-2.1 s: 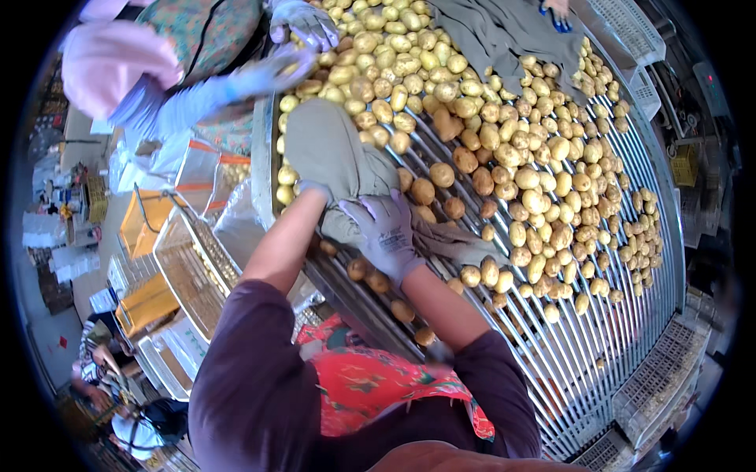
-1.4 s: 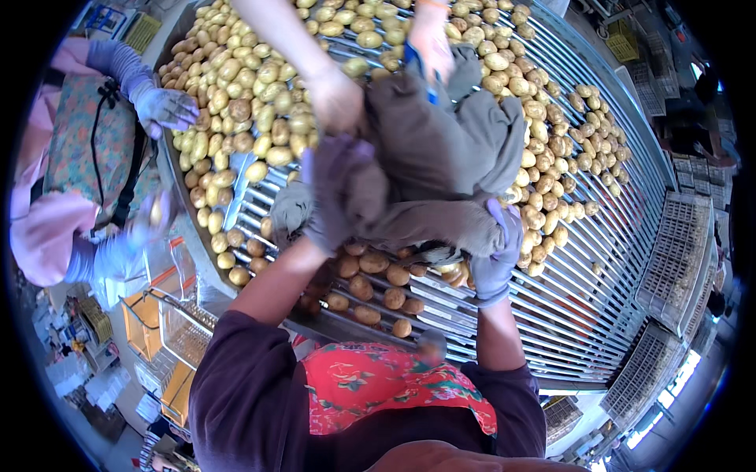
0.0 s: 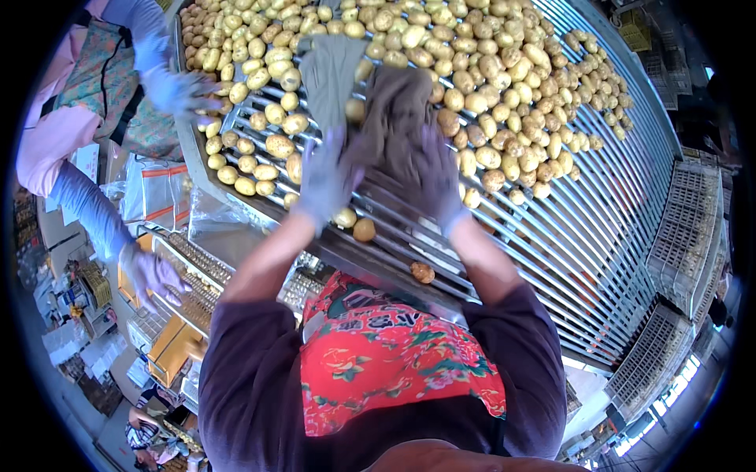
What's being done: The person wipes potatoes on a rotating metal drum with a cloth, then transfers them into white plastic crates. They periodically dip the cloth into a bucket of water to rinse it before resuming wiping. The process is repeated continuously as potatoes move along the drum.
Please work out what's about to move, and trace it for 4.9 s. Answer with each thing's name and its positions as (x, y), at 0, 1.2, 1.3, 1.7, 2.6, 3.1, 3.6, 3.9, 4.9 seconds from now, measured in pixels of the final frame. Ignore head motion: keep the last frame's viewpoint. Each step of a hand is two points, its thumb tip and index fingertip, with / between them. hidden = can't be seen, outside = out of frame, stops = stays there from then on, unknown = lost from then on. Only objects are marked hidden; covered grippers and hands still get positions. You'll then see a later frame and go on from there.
grey wiping cloth: (387, 124) (414, 136) (394, 113) (430, 37) (402, 167) (389, 149) (316, 116) (338, 95) (405, 114)
left hand: (356, 172)/(356, 140) (345, 167)/(345, 157) (304, 116)/(304, 106) (406, 43)/(395, 9) (360, 205)/(372, 171) (373, 187)/(378, 155) (245, 100)/(229, 84) (305, 76)/(301, 46) (326, 159)/(334, 148)
right hand: (399, 177)/(398, 145) (455, 86)/(458, 82) (486, 79)/(470, 71) (430, 66)/(447, 50) (410, 186)/(405, 162) (402, 177)/(396, 153) (321, 142)/(319, 119) (338, 137)/(337, 116) (454, 29)/(463, 29)

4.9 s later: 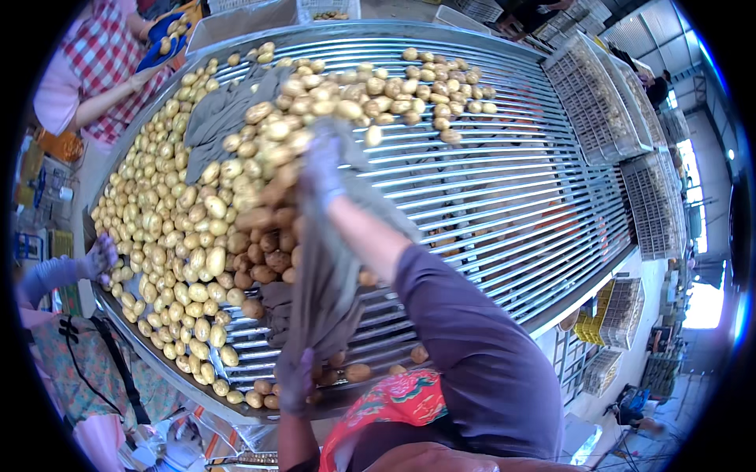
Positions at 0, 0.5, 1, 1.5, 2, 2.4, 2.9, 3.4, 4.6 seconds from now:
grey wiping cloth: (328, 271) (402, 223) (506, 184) (406, 172) (395, 221) (330, 344) (395, 377) stops
white plastic crate: (597, 100) (597, 100) (597, 100) (597, 100) (597, 100) (597, 100) (597, 100) (594, 97) (579, 133)
left hand: (309, 350)/(306, 336) (396, 327)/(387, 316) (509, 211)/(503, 208) (430, 266)/(423, 261) (423, 334)/(414, 323) (309, 403)/(303, 389) (461, 310)/(443, 287) (586, 297)/(585, 279) (622, 205)/(608, 194)
right hand: (301, 158)/(306, 150) (415, 141)/(404, 129) (511, 92)/(509, 91) (317, 88)/(311, 77) (409, 140)/(390, 142) (302, 274)/(296, 260) (587, 219)/(582, 210) (617, 133)/(622, 123) (658, 179)/(648, 168)

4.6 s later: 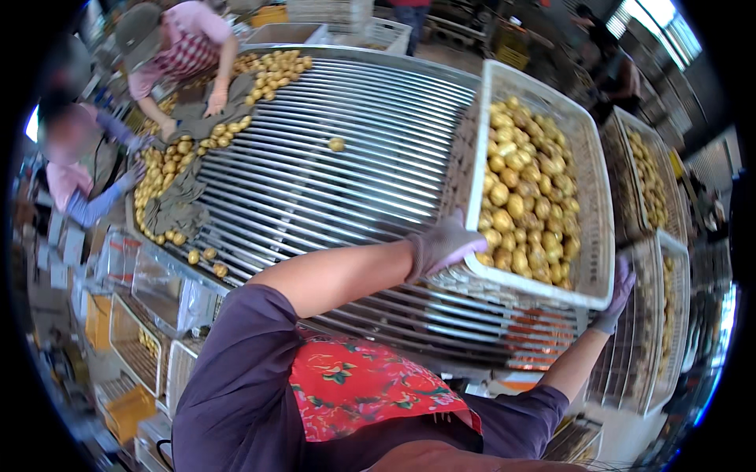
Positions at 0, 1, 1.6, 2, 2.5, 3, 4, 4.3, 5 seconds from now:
white plastic crate: (532, 189) (525, 198) (518, 202) (501, 189) (492, 170) (480, 161) (498, 191) (597, 236) (587, 287)
left hand: (484, 242)/(477, 227) (435, 227)/(445, 191) (396, 228)/(415, 215) (367, 224)/(383, 215) (356, 236)/(366, 233) (375, 250)/(379, 237) (374, 269)/(389, 266) (389, 295)/(411, 297) (498, 323)/(508, 311)
right hand: (630, 275)/(621, 257) (616, 269)/(617, 247) (634, 255)/(626, 219) (566, 196)/(562, 152) (634, 229)/(621, 194) (600, 185)/(565, 152) (692, 90)/(620, 80) unknown

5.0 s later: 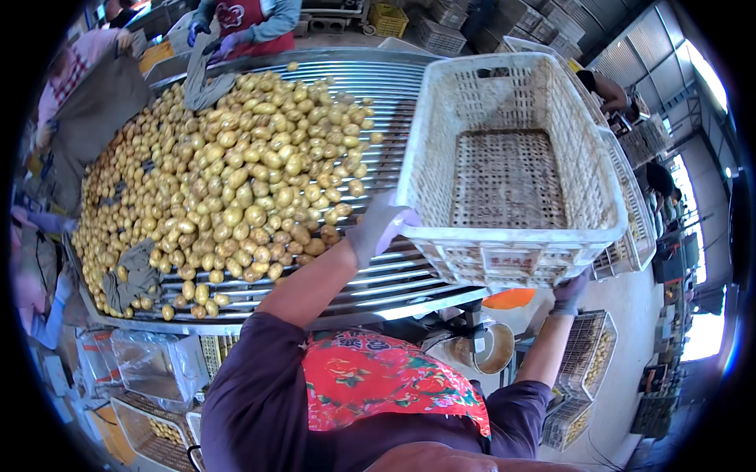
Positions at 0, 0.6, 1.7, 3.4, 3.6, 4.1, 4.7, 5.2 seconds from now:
grey wiping cloth: (134, 275) (134, 275) (150, 266) (354, 287) (300, 284) (247, 264) (242, 281) (159, 310)
white plastic crate: (508, 171) (490, 119) (470, 90) stops
left hand: (413, 214)/(420, 204) (481, 150)/(476, 144) (139, 288)/(125, 267) (209, 189)/(211, 183) (211, 197)/(214, 190) (119, 270)/(130, 261) (142, 398)/(147, 393) (224, 329)/(207, 246)
right hand: (586, 258)/(579, 244) (531, 173)/(523, 163) (245, 282)/(247, 268) (458, 307)/(449, 277) (352, 261)/(340, 245) (262, 225)/(242, 218) (233, 250)/(228, 213) (158, 314)/(173, 262)

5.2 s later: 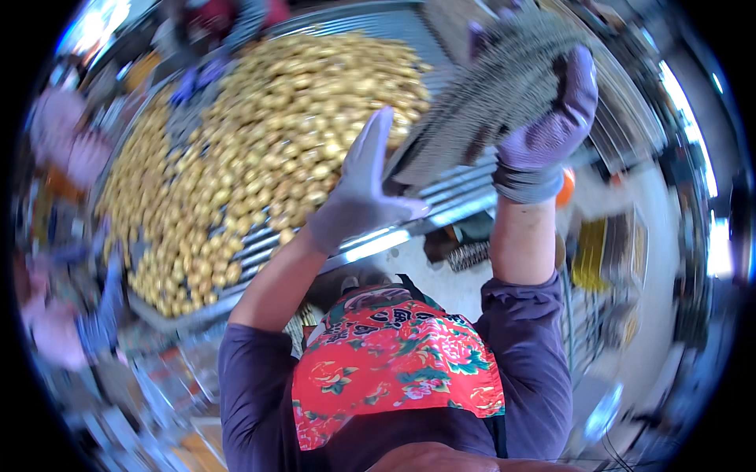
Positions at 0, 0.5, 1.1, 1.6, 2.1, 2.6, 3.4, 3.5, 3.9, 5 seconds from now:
grey wiping cloth: (496, 94) (627, 232) (607, 308) (632, 248) (584, 226) (522, 244) (514, 256) (506, 256) (528, 240) (547, 247)
left hand: (407, 204)/(381, 123) (639, 223)/(646, 226) (628, 307)/(634, 311) (622, 229)/(625, 229) (571, 227)/(568, 219) (513, 260)/(506, 257) (514, 259)/(510, 258) (516, 260)/(511, 258) (527, 248)/(522, 250) (551, 226)/(558, 234)
right hand: (512, 88)/(556, 42) (632, 317)/(628, 294) (583, 307)/(589, 299) (639, 273)/(634, 265) (598, 226)/(596, 219) (519, 248)/(520, 245) (516, 251)/(518, 252) (506, 256)/(506, 255) (531, 243)/(529, 244) (545, 238)/(541, 238)

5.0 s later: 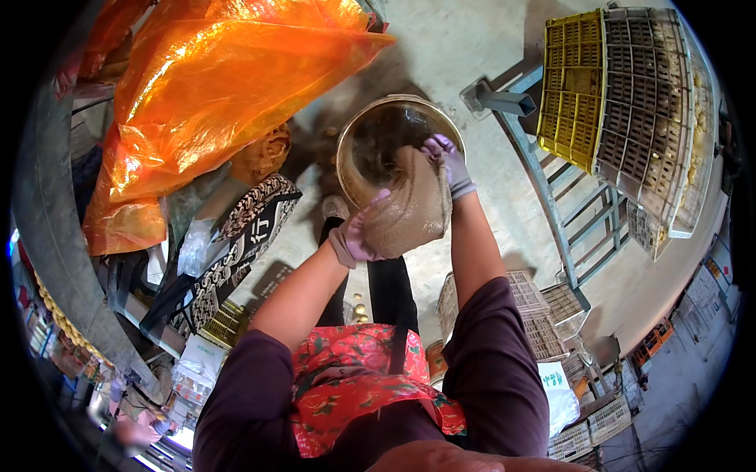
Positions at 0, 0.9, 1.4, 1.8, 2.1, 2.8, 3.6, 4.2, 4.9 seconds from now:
grey wiping cloth: (408, 206) (412, 198) (405, 194) (433, 207) (410, 196) (402, 184) (383, 406) (227, 456) (122, 415)
left hand: (372, 185)/(410, 196) (395, 215)/(407, 201) (399, 197)/(414, 207) (390, 214)/(441, 237) (352, 199)/(415, 189) (411, 210)/(389, 180) (349, 459)/(375, 429) (232, 465)/(229, 458) (132, 433)/(125, 422)
right hand: (431, 143)/(428, 135) (408, 159)/(410, 143) (431, 141)/(425, 137) (458, 150)/(430, 114) (485, 177)/(454, 132) (419, 165)/(424, 162) (371, 373)/(343, 314) (208, 450)/(203, 440) (89, 401)/(96, 404)

